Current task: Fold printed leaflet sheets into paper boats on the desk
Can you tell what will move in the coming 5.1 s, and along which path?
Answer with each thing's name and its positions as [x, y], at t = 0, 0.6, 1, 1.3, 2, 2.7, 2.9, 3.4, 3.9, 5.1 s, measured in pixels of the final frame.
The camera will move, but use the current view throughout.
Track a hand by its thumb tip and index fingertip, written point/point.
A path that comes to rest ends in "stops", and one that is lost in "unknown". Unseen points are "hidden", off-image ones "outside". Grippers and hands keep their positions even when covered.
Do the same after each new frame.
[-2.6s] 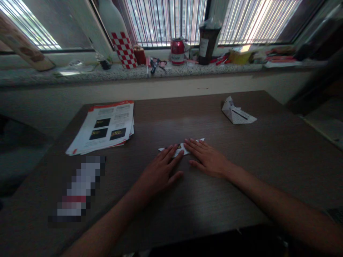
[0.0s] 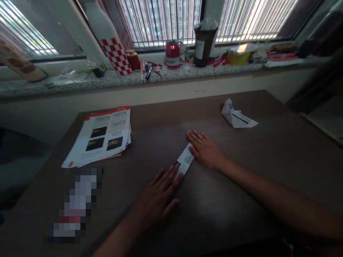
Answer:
white paper boat with red trim: [185, 160] [181, 160] [182, 156] [182, 155] [185, 148] [188, 150] [189, 152] [188, 154] [187, 152] [187, 150]
left hand: [179, 198]/[185, 175] [179, 170]/[178, 159] [180, 165]/[180, 155] [180, 163]/[180, 156] [177, 157]/[180, 153] [182, 164]/[184, 155] [180, 163]/[183, 156] [179, 161]/[181, 153] [180, 161]/[180, 153] [178, 163]/[176, 148]
right hand: [190, 148]/[185, 134] [188, 164]/[182, 154] [187, 160]/[183, 154] [187, 160]/[186, 154] [185, 155]/[186, 153] [185, 163]/[185, 151] [185, 164]/[184, 150] [185, 165]/[185, 152] [186, 163]/[186, 151] [188, 163]/[184, 155]

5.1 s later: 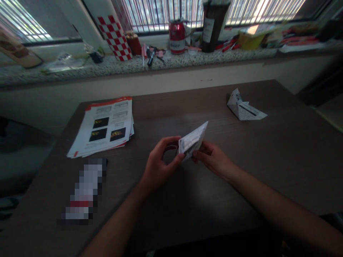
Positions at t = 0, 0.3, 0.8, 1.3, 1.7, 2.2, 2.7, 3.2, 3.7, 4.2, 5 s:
white paper boat with red trim: [192, 142] [192, 157] [190, 164] [191, 163] [192, 155] [205, 147] [202, 146] [198, 146] [193, 140] [201, 145] [225, 124]
white paper boat with black stripe: [244, 110] [244, 110] [244, 110] [244, 110] [244, 110] [244, 110] [244, 110] [238, 110] [200, 128] [194, 131] [200, 138]
left hand: [183, 154]/[180, 139] [182, 162]/[184, 154] [181, 171]/[188, 171] [181, 169]/[190, 167] [183, 167]/[192, 159] [190, 161]/[194, 162] [183, 153]/[186, 152] [178, 151]/[180, 150] [171, 147]/[171, 145] [178, 150]/[178, 148] [184, 120]/[183, 115]
right hand: [192, 154]/[188, 146] [197, 167]/[194, 163] [199, 167]/[192, 168] [200, 168]/[194, 168] [201, 164]/[197, 162] [211, 160]/[206, 158] [256, 120]/[264, 110] [245, 117]/[246, 116] [221, 138]/[217, 133] [228, 148]/[223, 132] [242, 131]/[241, 129]

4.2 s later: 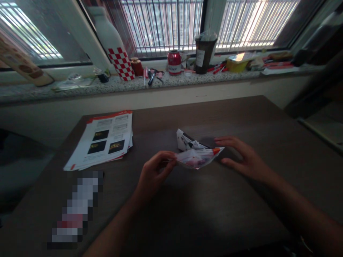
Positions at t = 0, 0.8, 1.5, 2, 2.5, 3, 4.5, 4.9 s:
white paper boat with red trim: [197, 158] [220, 137] [207, 138] [190, 147] [188, 150] [188, 152] [187, 158] [186, 156]
white paper boat with black stripe: [190, 143] [196, 150] [191, 156] [187, 161] [187, 162] [187, 163] [187, 169] [186, 166]
left hand: [175, 162]/[175, 161] [181, 133]/[181, 128] [172, 153]/[168, 149] [171, 158]/[167, 156] [170, 159]/[164, 143] [170, 159]/[165, 146] [167, 158]/[168, 158] [169, 160]/[175, 154]
right hand: [223, 160]/[218, 145] [235, 144]/[234, 142] [226, 144]/[225, 142] [211, 150]/[207, 149] [209, 153]/[206, 152] [208, 154]/[204, 154] [207, 166]/[199, 153] [199, 168]/[193, 150]

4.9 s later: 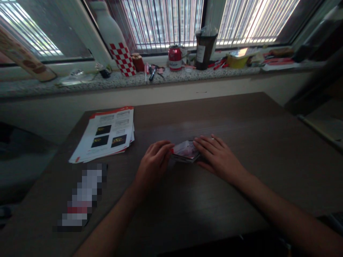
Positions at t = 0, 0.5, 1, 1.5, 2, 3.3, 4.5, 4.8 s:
white paper boat with red trim: [186, 149] [187, 148] [187, 150] [187, 151] [188, 152] [235, 115] [242, 116] [242, 116]
white paper boat with black stripe: [185, 159] [188, 157] [188, 159] [188, 159] [188, 160] [232, 121] [240, 122] [240, 122]
left hand: [170, 153]/[175, 147] [178, 161]/[183, 151] [179, 166]/[182, 146] [178, 165]/[181, 148] [178, 165]/[182, 150] [174, 162]/[176, 147] [175, 165]/[178, 153] [175, 165]/[178, 152]
right hand: [198, 161]/[192, 144] [199, 156]/[191, 144] [198, 162]/[191, 141] [198, 162]/[191, 144] [199, 159]/[195, 142] [241, 123]/[245, 121] [203, 158]/[195, 147] [201, 161]/[193, 150]

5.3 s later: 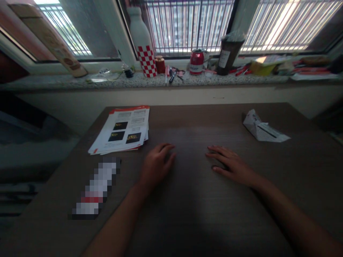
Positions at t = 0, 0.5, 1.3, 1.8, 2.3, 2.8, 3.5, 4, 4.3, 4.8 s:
printed leaflet sheets with dark photos: [122, 130] [123, 130] [133, 133] [175, 133] [207, 149] [209, 150] [209, 151] [208, 152] [209, 155] [210, 156]
left hand: [173, 154]/[175, 148] [146, 141]/[141, 135] [147, 141]/[147, 140] [177, 158]/[181, 155] [187, 179]/[193, 179] [190, 183]/[196, 180] [189, 172]/[190, 173] [192, 173]/[190, 168] [179, 159]/[173, 151] [177, 159]/[172, 152]
right hand: [214, 169]/[206, 156] [215, 169]/[206, 156] [214, 169]/[206, 156] [215, 167]/[207, 154] [211, 175]/[202, 161] [209, 176]/[200, 165] [208, 180]/[201, 167] [209, 173]/[203, 171] [213, 163]/[207, 163] [217, 158]/[210, 154]

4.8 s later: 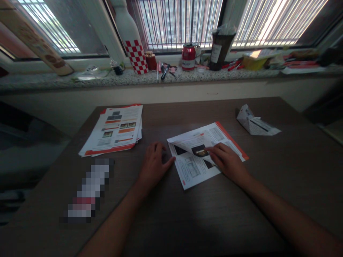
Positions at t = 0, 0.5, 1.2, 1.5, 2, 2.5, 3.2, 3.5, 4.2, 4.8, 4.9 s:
left hand: [172, 157]/[167, 151] [173, 158]/[173, 144] [172, 157]/[171, 145] [179, 161]/[172, 144] [183, 165]/[180, 147] [183, 166]/[181, 147] [183, 167]/[181, 148] [183, 167]/[180, 148] [182, 167]/[180, 148] [176, 169]/[175, 150] [174, 170]/[174, 150]
right hand: [212, 155]/[205, 151] [213, 153]/[207, 147] [215, 150]/[210, 146] [213, 152]/[208, 147] [208, 157]/[206, 148] [207, 160]/[204, 147] [208, 159]/[206, 145] [209, 157]/[208, 143] [212, 155]/[213, 140] [217, 148]/[220, 138] [217, 148]/[220, 137]

